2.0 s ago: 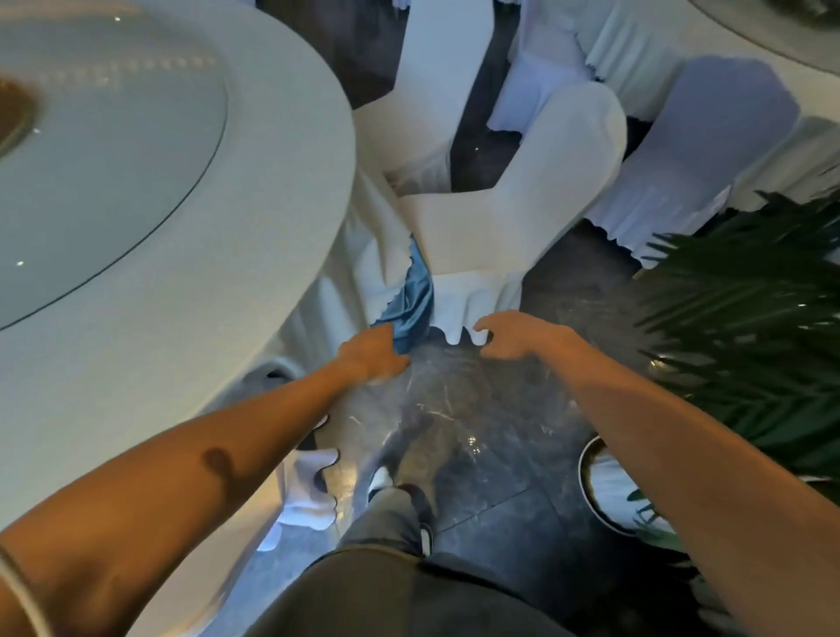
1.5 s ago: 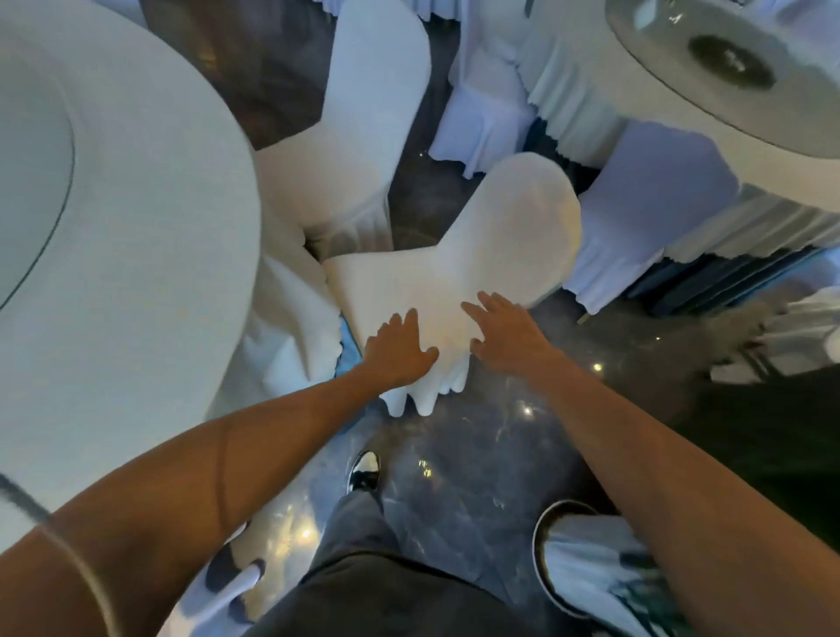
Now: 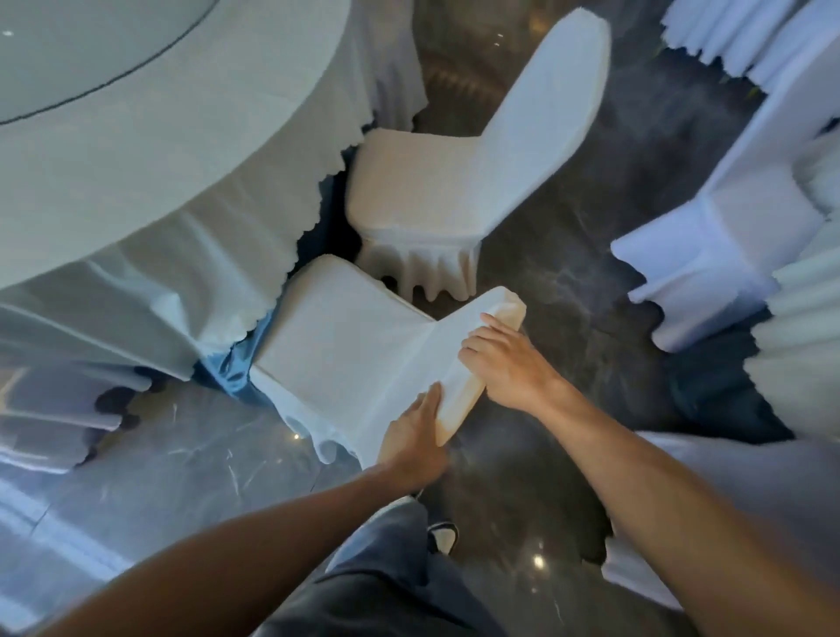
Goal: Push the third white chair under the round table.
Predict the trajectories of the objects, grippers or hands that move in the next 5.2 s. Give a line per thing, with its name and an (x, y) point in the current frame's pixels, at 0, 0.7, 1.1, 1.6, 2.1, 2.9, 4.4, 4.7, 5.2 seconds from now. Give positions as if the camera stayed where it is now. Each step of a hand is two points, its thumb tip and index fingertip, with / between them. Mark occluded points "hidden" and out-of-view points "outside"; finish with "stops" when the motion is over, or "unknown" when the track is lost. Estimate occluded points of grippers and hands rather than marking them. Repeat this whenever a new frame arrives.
white covered chair: (387, 368) (357, 289) (345, 273) (334, 266) (314, 271) (320, 284) stops
white covered chair: (472, 184) (472, 184) (472, 184) (472, 184) (472, 184) (459, 164) (434, 170) (424, 172) (396, 161)
left hand: (448, 444)/(438, 380) (410, 283)/(403, 241) (409, 242)/(408, 206) (361, 220)/(369, 188) (423, 142)/(402, 129) (584, 91)/(554, 88) (506, 98)/(499, 99) (487, 100)/(484, 100) (441, 85)/(443, 82)
right hand: (497, 372)/(478, 368) (455, 229)/(444, 227) (429, 187)/(421, 185) (395, 161)/(387, 165) (441, 113)/(415, 110) (586, 27)/(553, 39) (534, 67)/(528, 65) (517, 54)/(504, 63) (470, 36)/(462, 39)

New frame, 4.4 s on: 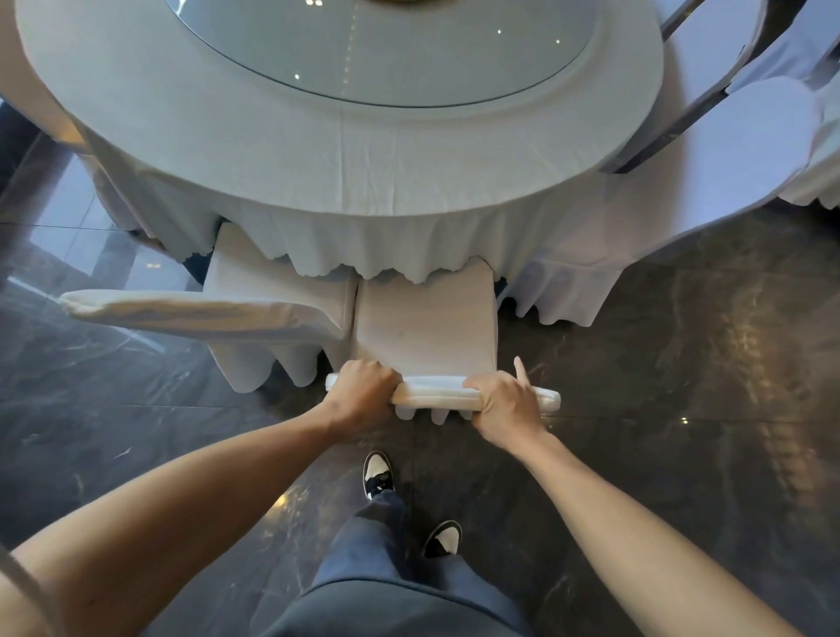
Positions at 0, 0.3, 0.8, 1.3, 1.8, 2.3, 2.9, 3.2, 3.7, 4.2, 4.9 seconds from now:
white covered chair: (269, 315) (269, 315) (269, 315) (269, 315) (269, 315) (269, 315) (239, 304) (227, 318) (229, 316) (228, 320) (225, 322)
white covered chair: (430, 361) (424, 350) (420, 314) (419, 314) (411, 315) (411, 320) (410, 319) (407, 316) (398, 324) (400, 324) (408, 330)
left hand: (384, 397)/(389, 390) (370, 376)/(384, 372) (376, 316)/(389, 316) (376, 317)/(389, 313) (359, 319)/(377, 317) (319, 311)/(313, 278) (192, 292)/(203, 291) (177, 317)/(195, 311) (180, 310)/(201, 309) (195, 312)/(209, 310) (185, 314)/(196, 313)
right hand: (469, 414)/(466, 404) (476, 383)/(456, 373) (467, 316)/(460, 310) (441, 322)/(436, 303) (417, 311)/(415, 308) (409, 315)/(408, 310) (415, 311)/(414, 307) (406, 305)/(405, 300) (374, 317)/(374, 310) (331, 320)/(330, 308) (343, 327)/(342, 323)

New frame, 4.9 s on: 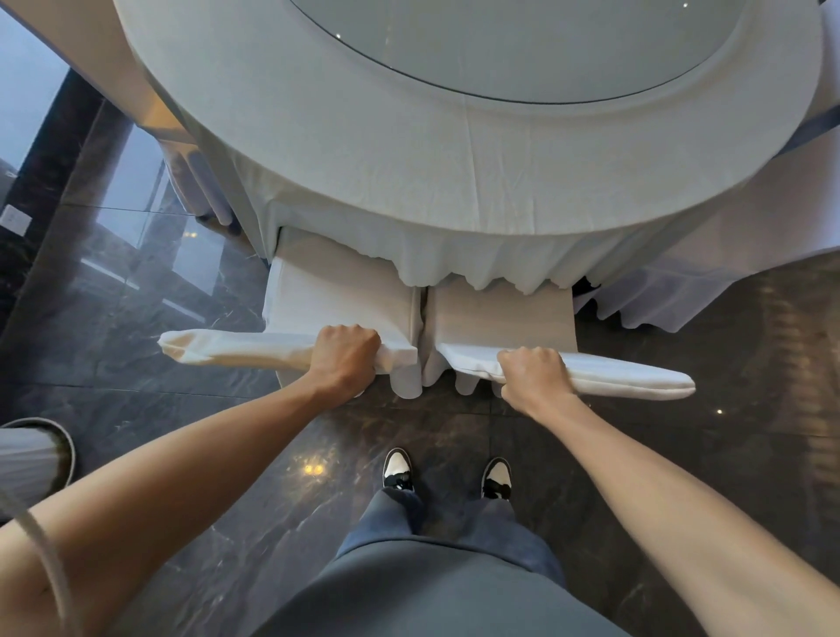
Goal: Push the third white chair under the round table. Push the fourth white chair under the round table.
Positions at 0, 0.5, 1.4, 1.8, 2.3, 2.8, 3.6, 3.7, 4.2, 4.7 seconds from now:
white covered chair: (325, 328) (327, 332) (446, 279) stops
white covered chair: (512, 344) (511, 344) (505, 345) (506, 335) (531, 344) stops
white covered chair: (774, 221) (774, 221) (774, 221) (774, 221) (774, 221) (774, 221) (788, 200) (779, 201) (755, 200) (759, 218)
left hand: (356, 358)/(363, 355) (366, 357)/(368, 357) (509, 398)/(498, 374) (652, 399)/(638, 376) outside/(823, 285) outside outside outside outside outside
right hand: (520, 377)/(514, 369) (517, 383)/(514, 375) (536, 394)/(541, 384) (719, 402)/(698, 390) outside outside outside outside outside outside

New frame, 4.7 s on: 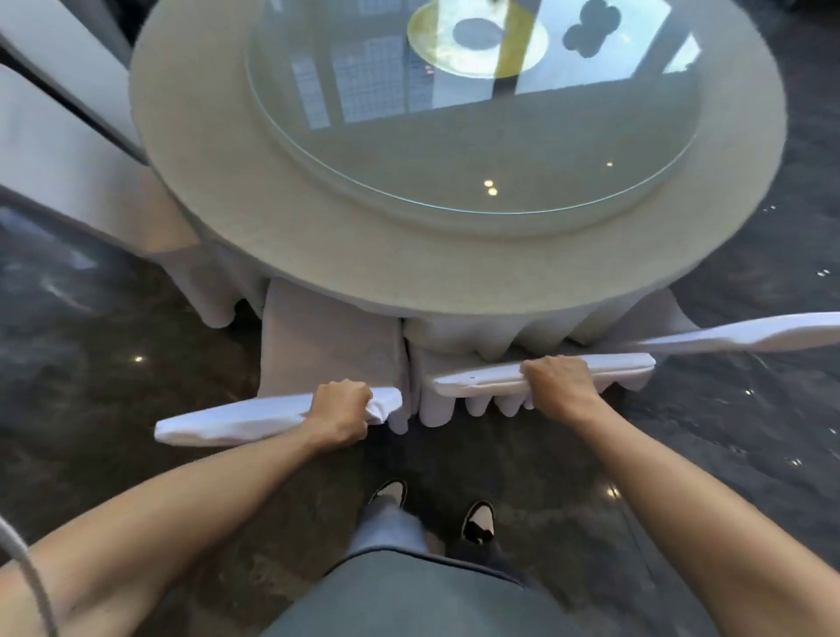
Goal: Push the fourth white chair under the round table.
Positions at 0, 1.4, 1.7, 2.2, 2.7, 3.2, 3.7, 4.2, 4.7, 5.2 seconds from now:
white covered chair: (512, 374) (513, 385) (526, 379) (525, 384) (521, 382) (523, 382) (526, 382) (537, 382) (554, 377) (532, 383)
white covered chair: (682, 335) (682, 335) (682, 335) (716, 344) (728, 340) (737, 349) (741, 347) (763, 338) (800, 333) (755, 346)
left hand: (362, 420)/(360, 409) (463, 415)/(453, 397) (526, 412)/(510, 385) (652, 378)/(640, 371) (641, 375)/(632, 366) (639, 377)/(633, 366) (650, 375)/(637, 367) (722, 365)/(698, 363) (747, 361)/(725, 363) (630, 402)/(608, 378)
right hand: (536, 394)/(532, 384) (569, 403)/(570, 385) (632, 392)/(636, 375) (791, 359)/(767, 338) (800, 351)/(789, 349) (793, 358)/(779, 358) (780, 360)/(775, 354) (795, 366)/(778, 348) (818, 365)/(801, 354) (752, 376)/(733, 360)

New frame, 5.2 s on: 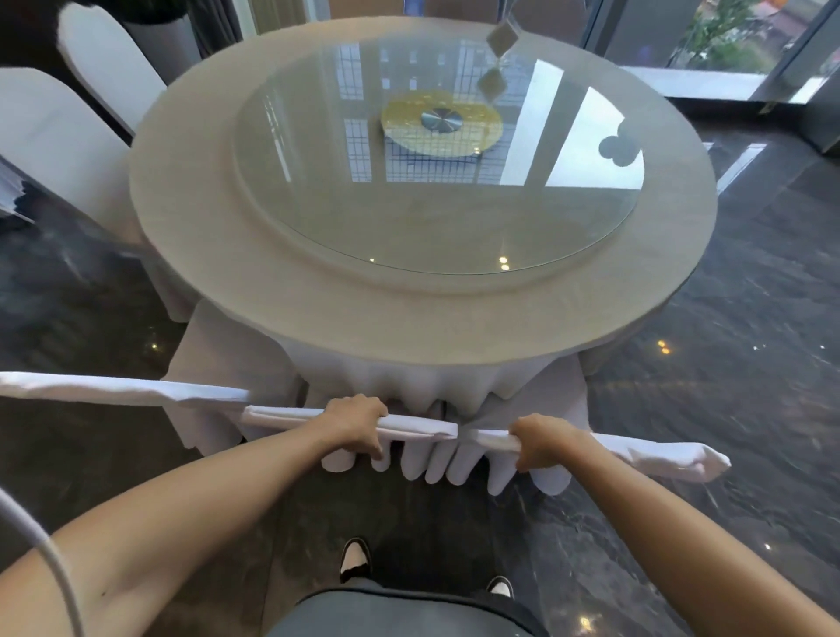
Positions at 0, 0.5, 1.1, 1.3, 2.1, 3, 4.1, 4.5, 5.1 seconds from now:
white covered chair: (203, 387) (203, 387) (203, 387) (203, 387) (217, 381) (210, 399) (197, 402) (196, 405) (207, 403)
white covered chair: (361, 427) (350, 420) (356, 420) (354, 419) (331, 418) (333, 415) (336, 411) (336, 415) (335, 419)
left hand: (378, 453)/(378, 427) (359, 422)/(369, 413) (363, 422)/(371, 415) (361, 425)/(366, 415) (154, 399)/(165, 395) (181, 409)/(191, 404) (149, 427)/(162, 424) (146, 435)/(161, 430) (170, 426)/(193, 409)
right hand: (520, 463)/(519, 445) (510, 448)/(510, 447) (517, 445)/(518, 445) (498, 441)/(510, 437) (364, 425)/(349, 413) (371, 419)/(353, 410) (379, 415)/(361, 401) (375, 420)/(360, 408) (377, 421)/(362, 410)

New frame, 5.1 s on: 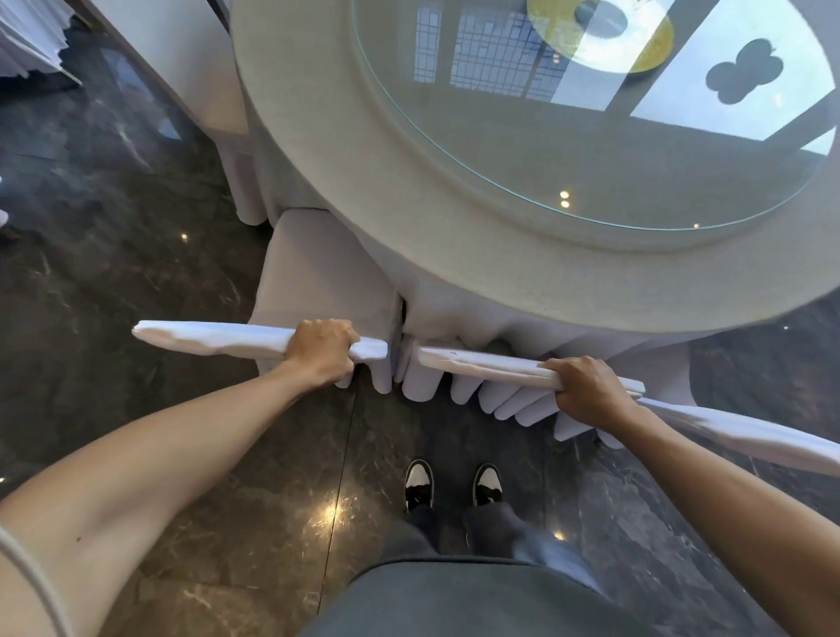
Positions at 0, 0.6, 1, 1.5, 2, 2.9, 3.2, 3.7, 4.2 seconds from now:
white covered chair: (509, 373) (511, 375) (515, 376) (519, 377) (549, 378) (567, 382) stops
left hand: (340, 357)/(355, 340) (341, 352)/(355, 340) (342, 352)/(360, 340) (452, 376)/(455, 340) (558, 396)/(565, 380) (592, 392)/(599, 391) (588, 400)/(594, 394) (592, 392)/(603, 389) (620, 398)/(614, 390)
right hand: (564, 385)/(540, 368) (562, 390)/(537, 373) (565, 389)/(546, 384) (552, 384)/(541, 371) (627, 405)/(617, 381) (820, 438)/(800, 432) (806, 431)/(784, 428) (788, 432)/(774, 426) (690, 407)/(679, 387)

